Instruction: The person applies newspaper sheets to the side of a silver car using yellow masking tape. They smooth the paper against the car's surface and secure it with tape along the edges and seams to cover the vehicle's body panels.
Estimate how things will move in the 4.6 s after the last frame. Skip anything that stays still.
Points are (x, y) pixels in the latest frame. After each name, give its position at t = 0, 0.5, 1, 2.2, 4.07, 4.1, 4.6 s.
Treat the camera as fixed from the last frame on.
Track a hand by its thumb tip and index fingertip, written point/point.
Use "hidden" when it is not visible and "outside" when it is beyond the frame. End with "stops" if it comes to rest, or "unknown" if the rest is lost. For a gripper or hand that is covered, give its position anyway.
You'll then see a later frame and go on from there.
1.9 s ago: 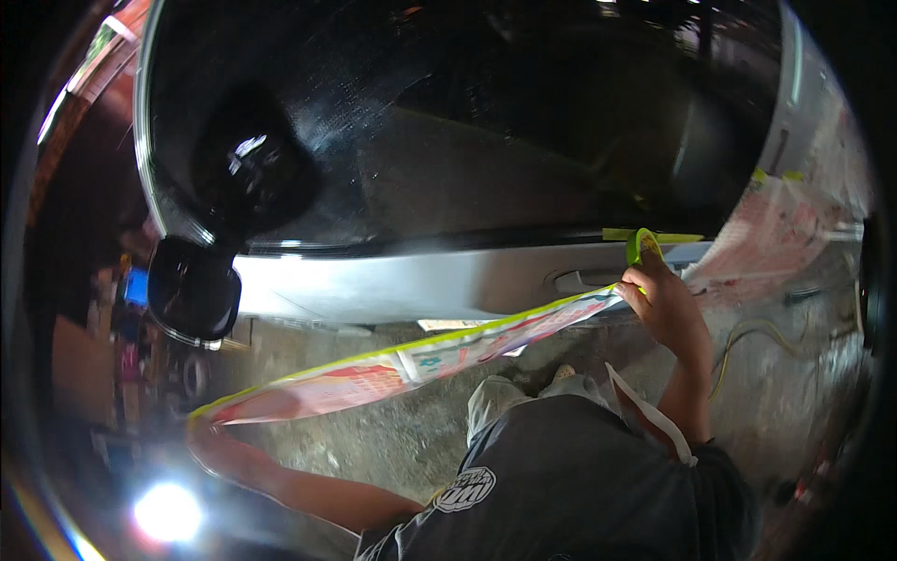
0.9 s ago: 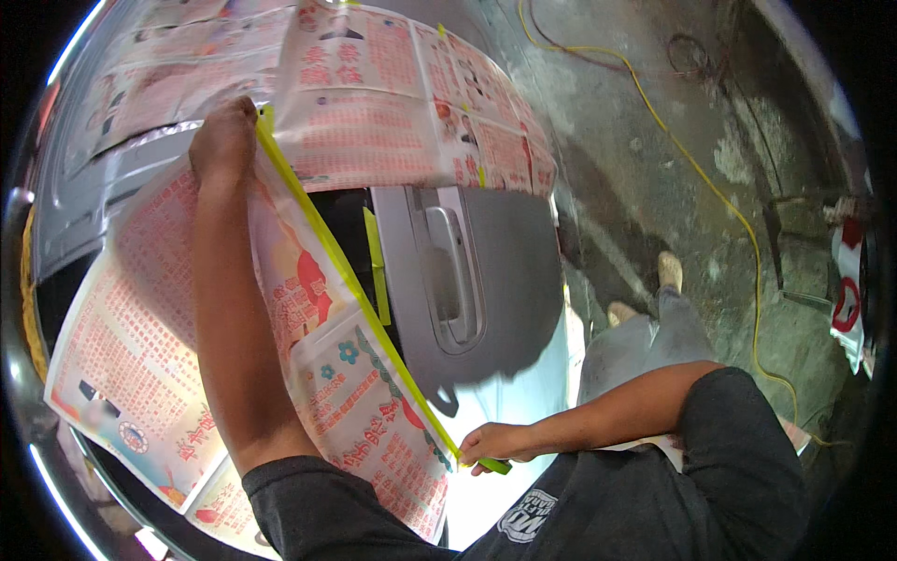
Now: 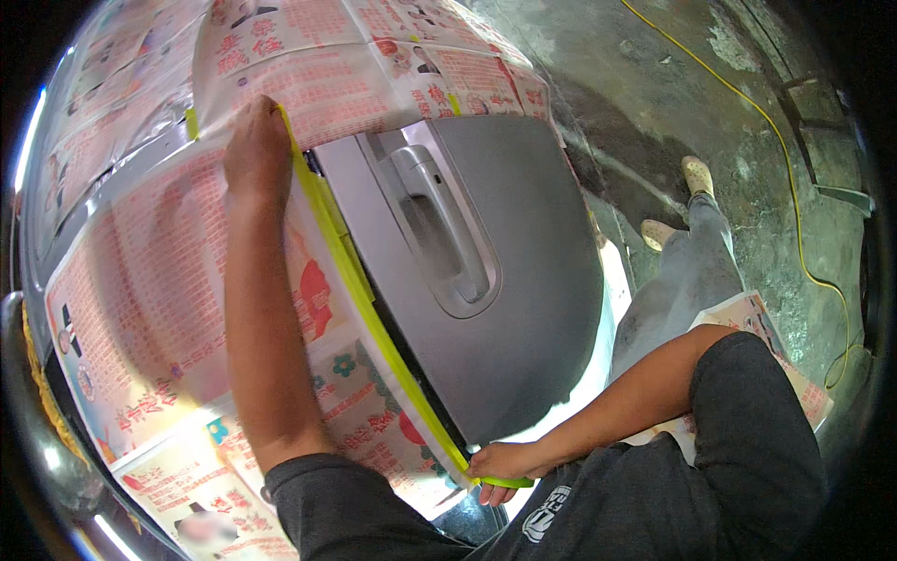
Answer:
newspaper sheet with portraits and taped edge: (224, 358) (262, 357) (267, 355) (272, 357) (300, 383) (301, 383) (279, 376)
yellow masking tape roll: (506, 481) (507, 476) (506, 477) (509, 477) (482, 490) stops
left hand: (273, 106)/(268, 107) (283, 123)/(267, 100) (286, 124)/(272, 99) (297, 154)/(294, 143) (349, 281)/(320, 209) (352, 283)/(322, 211) (389, 362)/(362, 294)

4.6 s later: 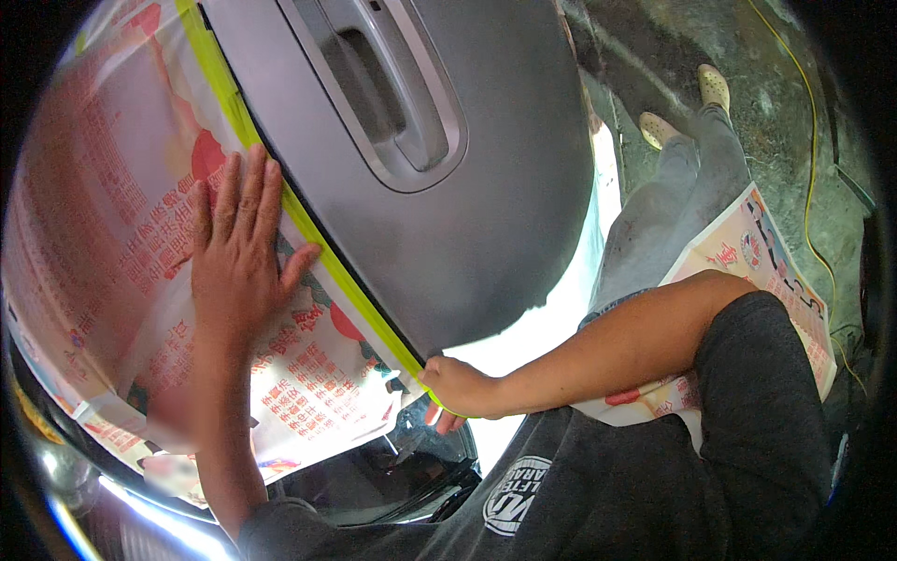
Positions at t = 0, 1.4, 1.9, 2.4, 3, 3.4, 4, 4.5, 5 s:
newspaper sheet with portraits and taped edge: (175, 280) (218, 304) (207, 290) (236, 234) (213, 219) (195, 257) (149, 266) (135, 279) (150, 277)
yellow masking tape roll: (437, 401) hidden (245, 120) (136, 81) (78, 67) (62, 154) (75, 191) (39, 195) (27, 257)
left hand: (310, 244)/(269, 160) (432, 425)/(432, 379) (302, 452)/(286, 357) (291, 353)/(276, 330) (247, 220)/(224, 234) (178, 211)/(147, 229) (56, 276)/(42, 297) (34, 301)/(32, 307) (45, 282)/(37, 283)
right hand: (420, 374)/(424, 387) (458, 374)/(462, 373) (217, 207)/(197, 136) (151, 110)/(141, 86) (96, 117)/(83, 105) (92, 207)/(72, 211) (101, 193)/(67, 217) (55, 179)/(35, 203) (41, 248)/(38, 255)

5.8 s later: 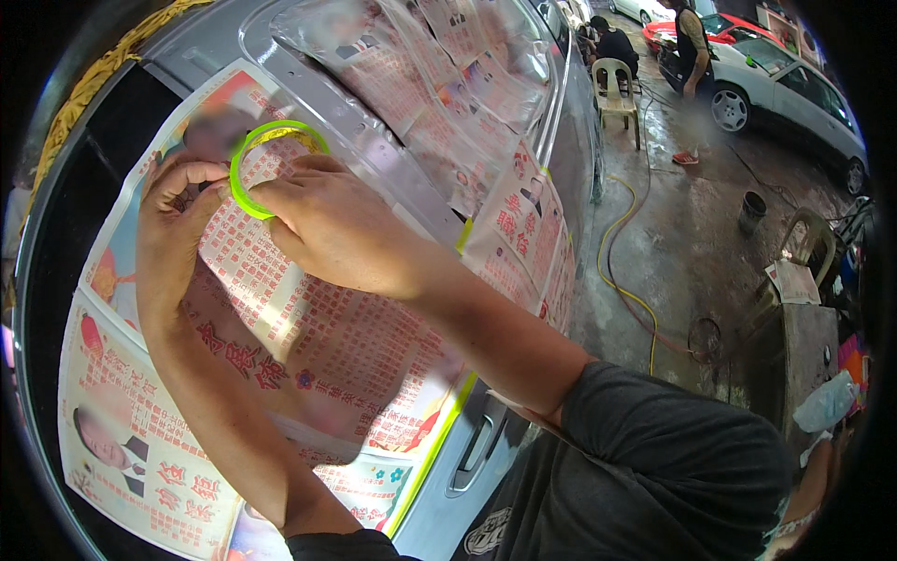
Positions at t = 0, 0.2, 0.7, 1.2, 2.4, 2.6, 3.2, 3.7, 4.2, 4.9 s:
newspaper sheet with portraits and taped edge: (259, 351) (261, 351) (261, 355) (250, 357) (262, 343) (321, 420) stops
yellow masking tape roll: (280, 168) (282, 166) (297, 159) (342, 131) (501, 283) (518, 332) (551, 335) (538, 399) (537, 398) (539, 391)
short piece of yellow tape: hidden hidden (238, 159) (233, 173) (174, 102) (184, 114) hidden hidden hidden hidden
left hand: (224, 191)/(219, 182) (225, 192)/(221, 182) (221, 182)/(220, 167) (215, 171)/(220, 161) (179, 113)/(136, 118) (166, 113)/(133, 140) (539, 356)/(524, 347) (541, 424)/(531, 422) (540, 421)/(532, 422) (540, 419)/(531, 415)
right hand: (278, 223)/(256, 199) (278, 220)/(259, 196) (283, 200)/(289, 181) (318, 162)/(326, 149) (511, 322)/(497, 296) (545, 355)/(520, 337) (572, 359)/(552, 345) (563, 410)/(538, 408) (556, 410)/(537, 409) (560, 410)/(535, 402)

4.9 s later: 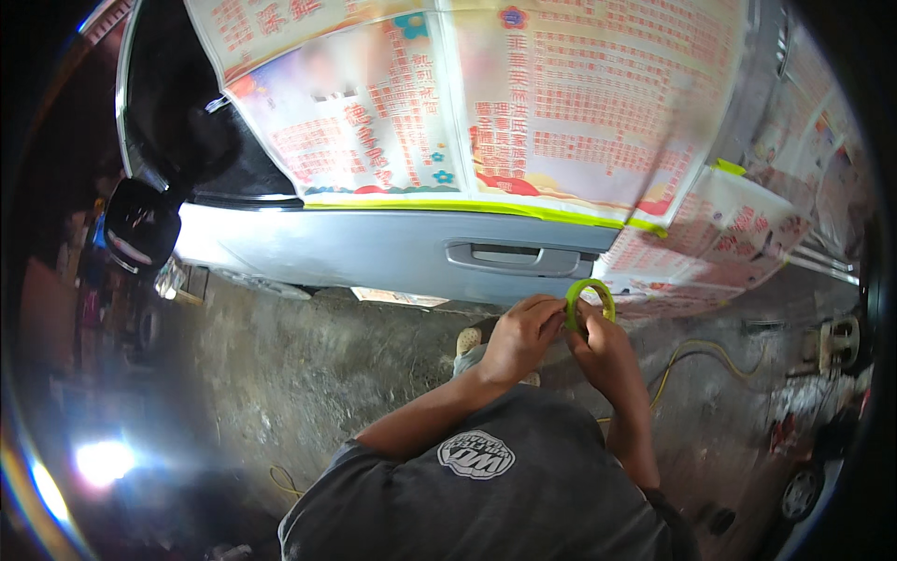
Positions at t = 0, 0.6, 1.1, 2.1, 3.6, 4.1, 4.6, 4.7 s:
yellow masking tape roll: (590, 306) (585, 306) (582, 292) (455, 285) (505, 307) (471, 364) (479, 313) (481, 301)
newspaper sheet with red print: hidden hidden hidden hidden hidden (379, 345) (342, 310) (351, 304)
right hand: (574, 337)/(577, 304) (580, 328)/(586, 308) (573, 320)/(574, 300) (437, 301)/(449, 293) (496, 308)/(498, 294) (502, 380)/(472, 365) (397, 360)/(413, 340) (439, 350)/(449, 341)

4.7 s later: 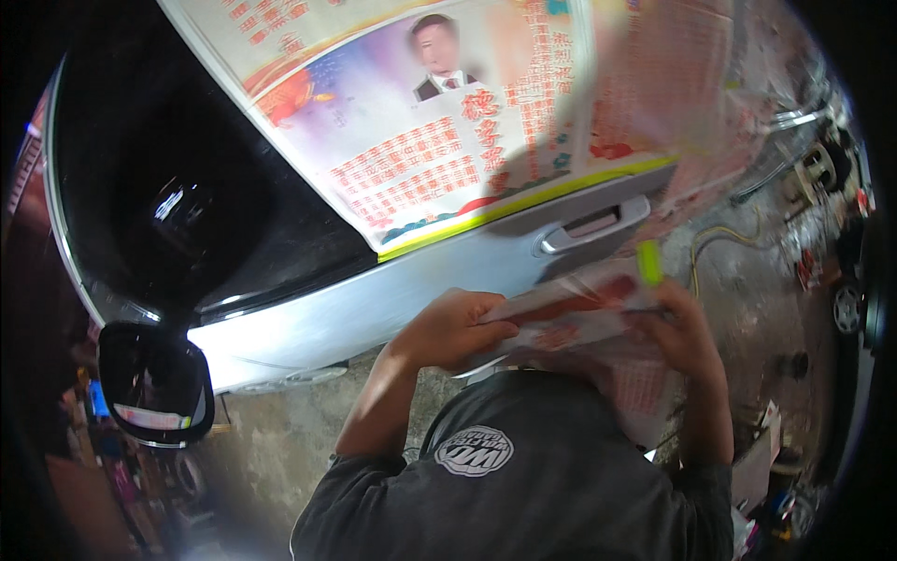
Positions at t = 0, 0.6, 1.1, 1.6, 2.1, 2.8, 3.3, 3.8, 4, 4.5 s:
yellow masking tape roll: (649, 262) (680, 224) (665, 250) (538, 317) (534, 318) (558, 294) (559, 335) (533, 274) (504, 314) (404, 376)
newspaper sheet with red print: (582, 323) (581, 323) (508, 322) (423, 393) (441, 391) (458, 392) (444, 388) (354, 481) (338, 507) (271, 516)
left hand: (512, 331)/(513, 321) (452, 334)/(469, 315) (446, 354)/(446, 319) (493, 384)/(482, 340) (500, 393)/(483, 347) (527, 364)/(515, 328) (341, 407)/(355, 400) (225, 559)/(220, 549) outside outside
right hand: (634, 325)/(636, 312) (693, 261)/(692, 241) (623, 263)/(630, 250) (498, 395)/(504, 365) (504, 379)/(505, 357) (532, 346)/(537, 336) (557, 402)/(567, 392) (535, 305)/(539, 299) (501, 312)/(507, 308) (387, 370)/(385, 363)

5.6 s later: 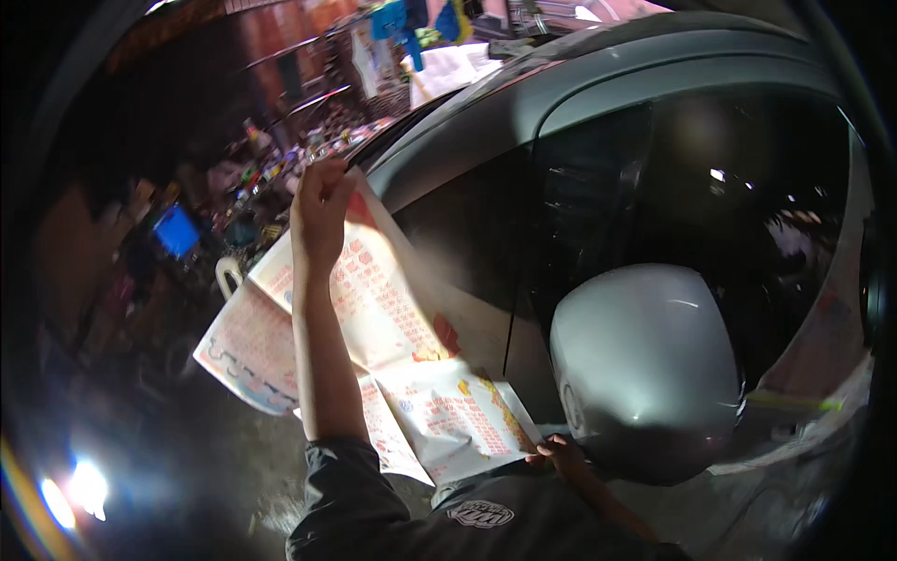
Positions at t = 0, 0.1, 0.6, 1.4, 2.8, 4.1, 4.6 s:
yellow masking tape roll: hidden hidden hidden (505, 222) (530, 207) (493, 307) (508, 305)
newspaper sheet with red print: (371, 358) (389, 331) (412, 320) (404, 329) (393, 328) (402, 329) (410, 329)
left hand: (351, 174)/(345, 162) (395, 172)/(390, 158) (472, 177)/(471, 165) (485, 190)/(488, 176) (491, 220)/(490, 206) (491, 170)/(492, 168) (497, 164)/(493, 156)
right hand: (539, 445)/(536, 452) (532, 453)/(528, 457) (524, 466)/(517, 468) (484, 268)/(504, 211) (510, 259)/(503, 231) (472, 332)/(512, 293) (495, 329)/(520, 293)

